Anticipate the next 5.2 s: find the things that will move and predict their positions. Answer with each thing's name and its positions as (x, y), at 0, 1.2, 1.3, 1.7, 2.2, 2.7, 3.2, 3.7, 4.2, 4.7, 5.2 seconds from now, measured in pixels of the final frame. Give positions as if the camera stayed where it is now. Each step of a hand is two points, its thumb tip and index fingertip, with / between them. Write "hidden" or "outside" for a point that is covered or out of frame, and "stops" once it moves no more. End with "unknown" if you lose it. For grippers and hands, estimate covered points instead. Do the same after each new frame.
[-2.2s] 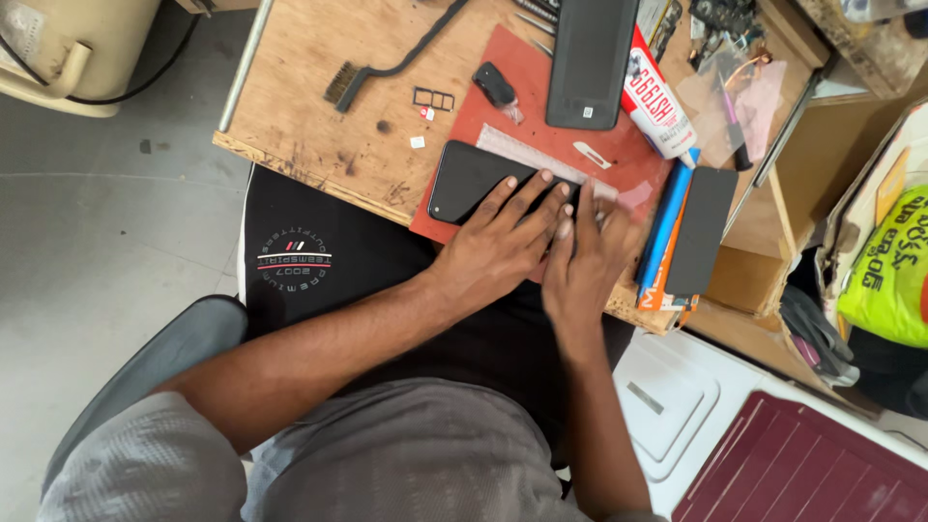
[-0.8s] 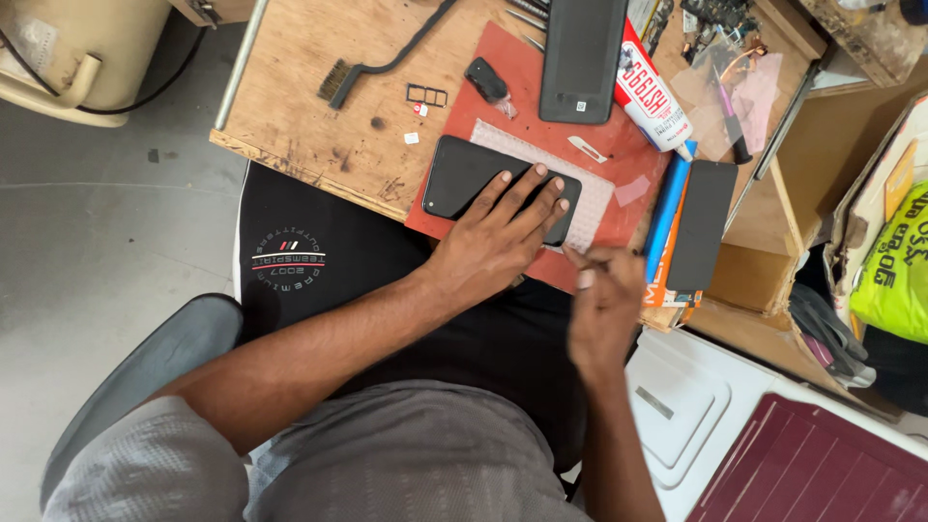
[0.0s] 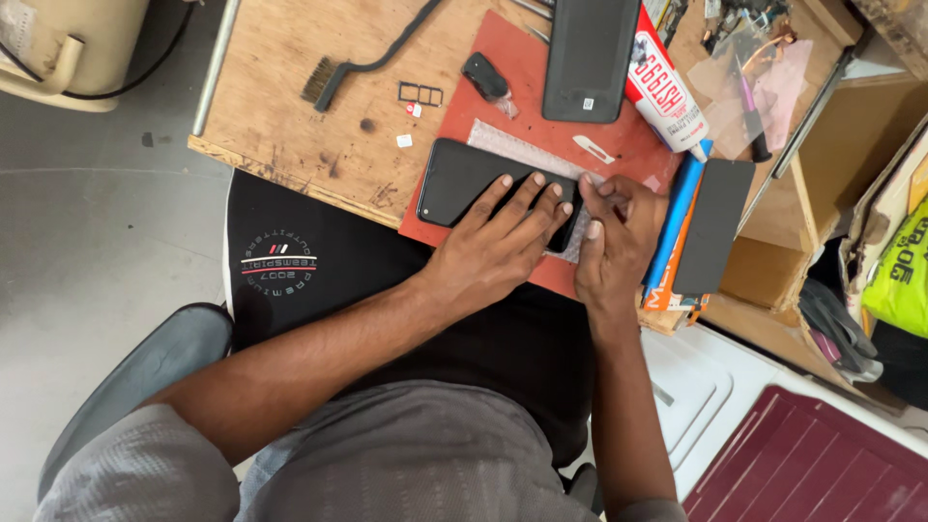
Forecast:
black smartphone: (499, 196) (500, 194) (500, 195) (500, 195) (501, 196) (499, 192) (501, 195) (503, 195) (506, 196) (631, 195) (634, 211)
left hand: (535, 246)/(560, 203) (536, 245)/(561, 200) (537, 246)/(562, 200) (537, 244)/(561, 199) (536, 245)/(561, 201) (534, 247)/(559, 199) (537, 248)/(563, 201) (540, 250)/(564, 203) (533, 238)/(558, 174) (653, 228)/(635, 159) (656, 227)/(660, 189)
right hand: (597, 219)/(586, 186) (596, 239)/(634, 180) (607, 235)/(634, 176) (607, 236)/(628, 174) (627, 270)/(636, 211) (595, 270)/(641, 200) (557, 252)/(611, 196) (576, 294)/(612, 239) (727, 257)/(669, 220) (671, 263)/(665, 206) (597, 248)/(678, 191)

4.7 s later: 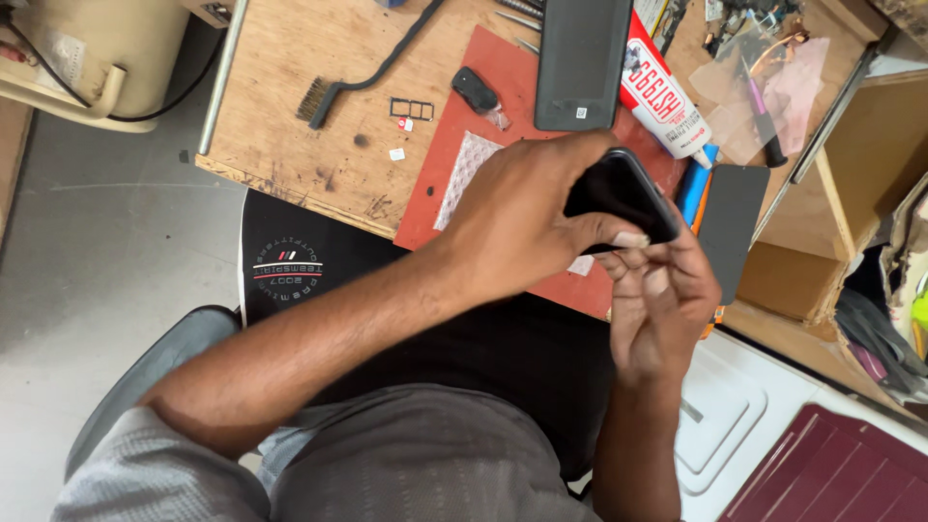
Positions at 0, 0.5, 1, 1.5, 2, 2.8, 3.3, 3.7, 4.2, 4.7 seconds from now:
black smartphone: (609, 203) (612, 220) (623, 238) (598, 255) (582, 260) (577, 258) (557, 268) (513, 271) (482, 236) (483, 232)
left hand: (634, 236)/(611, 166) (627, 238)/(630, 198) (618, 254)/(610, 221) (585, 254)/(596, 223) (592, 268)/(581, 233) (605, 283)/(589, 244) (583, 256)/(579, 238) (565, 246)/(569, 205) (536, 204)/(527, 178) (534, 212)/(527, 188)
right hand: (661, 271)/(658, 210) (581, 257)/(666, 195) (599, 264)/(685, 200) (563, 286)/(752, 220) (633, 212)/(803, 152) (634, 253)/(826, 168) (632, 247)/(810, 183) (599, 230)/(694, 178) (545, 260)/(564, 213) (546, 283)/(561, 225)

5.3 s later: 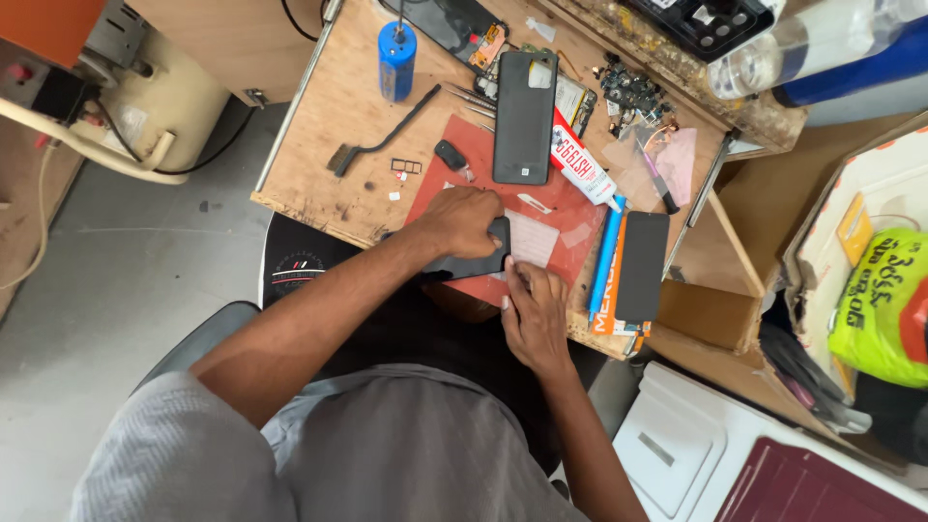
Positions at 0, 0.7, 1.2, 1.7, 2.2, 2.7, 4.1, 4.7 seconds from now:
right hand: (504, 297)/(506, 256) (494, 268)/(509, 224) (492, 266)/(509, 219) (490, 271)/(508, 223) (483, 275)/(506, 229) (490, 279)/(508, 233) (494, 303)/(506, 260) (492, 296)/(506, 252)

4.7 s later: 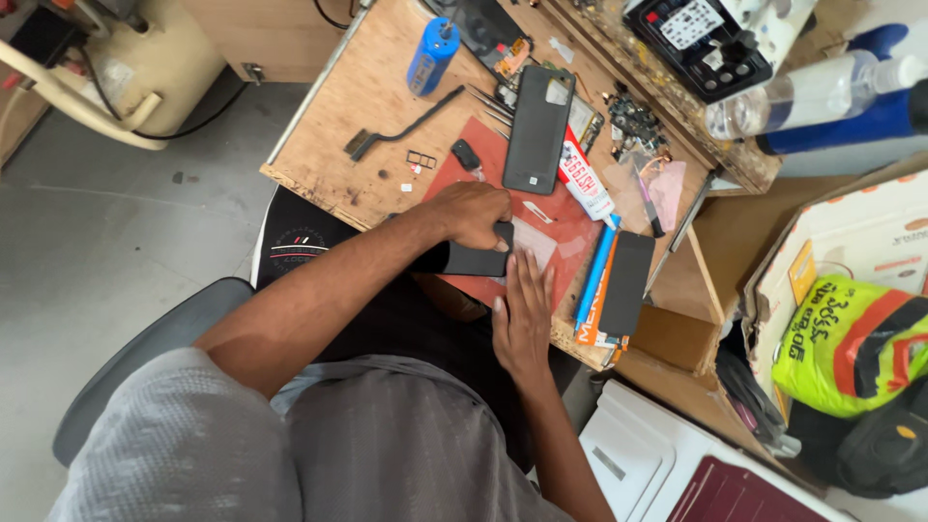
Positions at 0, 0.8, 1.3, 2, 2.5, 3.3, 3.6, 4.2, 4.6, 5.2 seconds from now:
black smartphone: (458, 252) (454, 252) (453, 252) (462, 254) (460, 251) (549, 266) (571, 268) (575, 289) (561, 288) (502, 247)
left hand: (501, 250)/(502, 219) (502, 251)/(502, 218) (500, 249)/(501, 226) (500, 255)/(498, 231) (501, 251)/(501, 223) (569, 240)/(566, 235) (578, 255)/(575, 246) (581, 279)/(564, 267) (575, 278)/(582, 237) (500, 228)/(503, 207)
right hand: (497, 291)/(516, 248) (497, 265)/(520, 221) (502, 263)/(519, 219) (497, 301)/(511, 256) (501, 298)/(512, 259) (569, 262)/(646, 218) (592, 265)/(679, 225) (604, 280)/(694, 234) (590, 270)/(639, 224) (510, 229)/(493, 190)

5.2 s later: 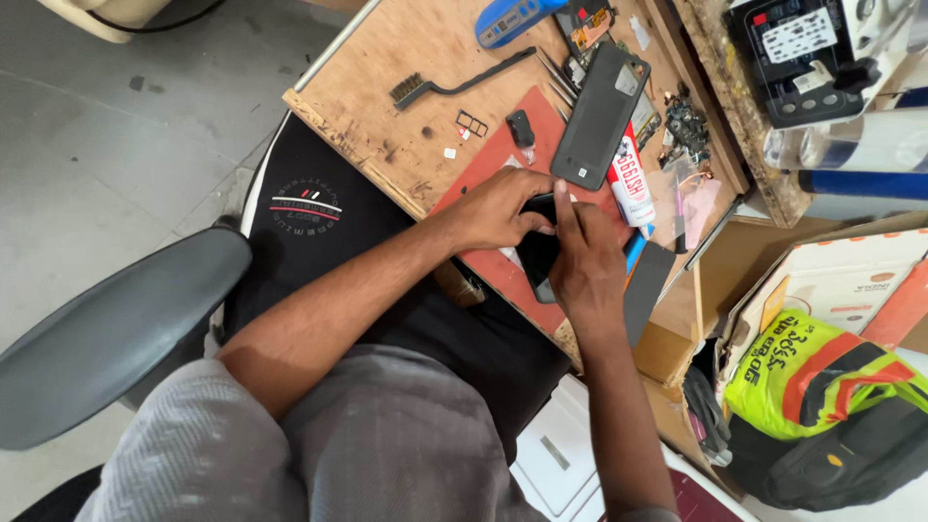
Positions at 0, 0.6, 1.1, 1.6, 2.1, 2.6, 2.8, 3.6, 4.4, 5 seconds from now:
right hand: (559, 232)/(557, 189) (566, 224)/(562, 195) (582, 235)/(565, 202) (575, 229)/(558, 194) (588, 232)/(569, 187) (588, 235)/(568, 175) (573, 231)/(561, 194) (595, 240)/(572, 202) (609, 269)/(590, 239) (613, 253)/(606, 223)

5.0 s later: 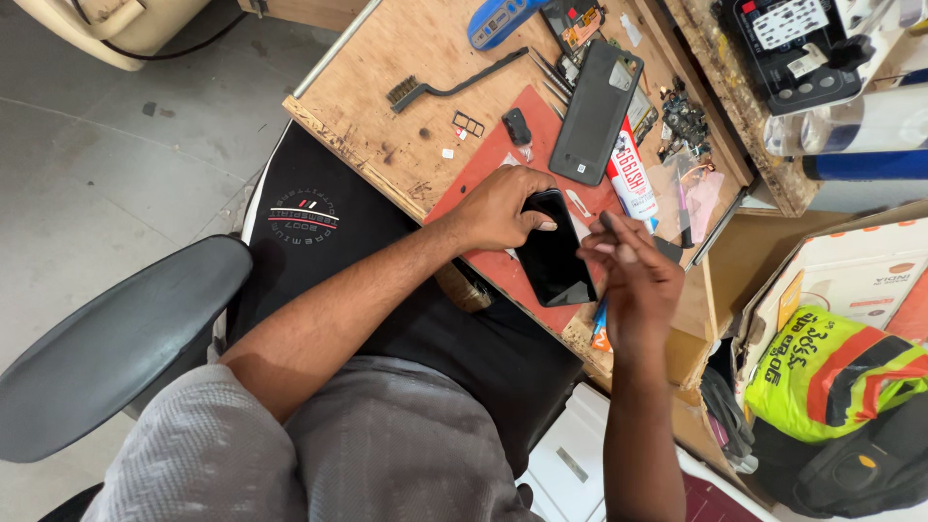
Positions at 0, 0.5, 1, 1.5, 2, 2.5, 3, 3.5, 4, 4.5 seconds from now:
black smartphone: (554, 248) (545, 249) (551, 252) (553, 250) (571, 235) (549, 214) (543, 193) stops
left hand: (549, 225)/(543, 210) (550, 226)/(541, 209) (550, 224)/(554, 200) (550, 224)/(543, 208) (568, 210)/(576, 160) (511, 82)/(520, 81) (503, 134)/(527, 115) (500, 129)/(538, 106) (515, 80)/(533, 56) (521, 161)/(527, 151)
right hand: (616, 246)/(607, 217) (554, 237)/(566, 201) (552, 230)/(561, 191) (572, 212)/(590, 165) (585, 240)/(612, 173) (556, 230)/(578, 182) (562, 168)/(566, 156) (537, 136)/(538, 120) (476, 176)/(478, 165) (538, 156)/(542, 156)

